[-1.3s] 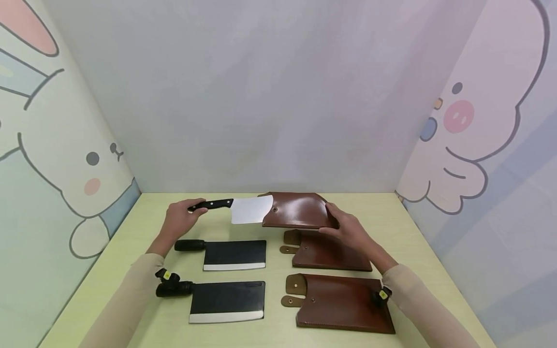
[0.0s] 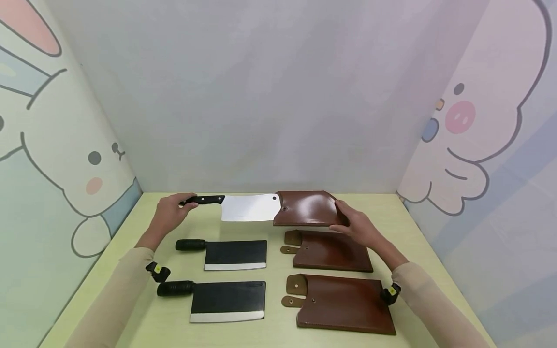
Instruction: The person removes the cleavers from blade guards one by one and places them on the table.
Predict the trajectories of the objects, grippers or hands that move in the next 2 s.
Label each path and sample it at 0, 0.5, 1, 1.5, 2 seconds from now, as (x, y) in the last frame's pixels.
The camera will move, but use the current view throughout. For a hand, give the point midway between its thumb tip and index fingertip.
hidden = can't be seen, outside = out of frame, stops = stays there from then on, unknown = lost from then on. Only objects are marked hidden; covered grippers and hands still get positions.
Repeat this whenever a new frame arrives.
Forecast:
silver cleaver with black handle: (231, 205) (228, 203) (224, 208) (224, 212) (225, 214)

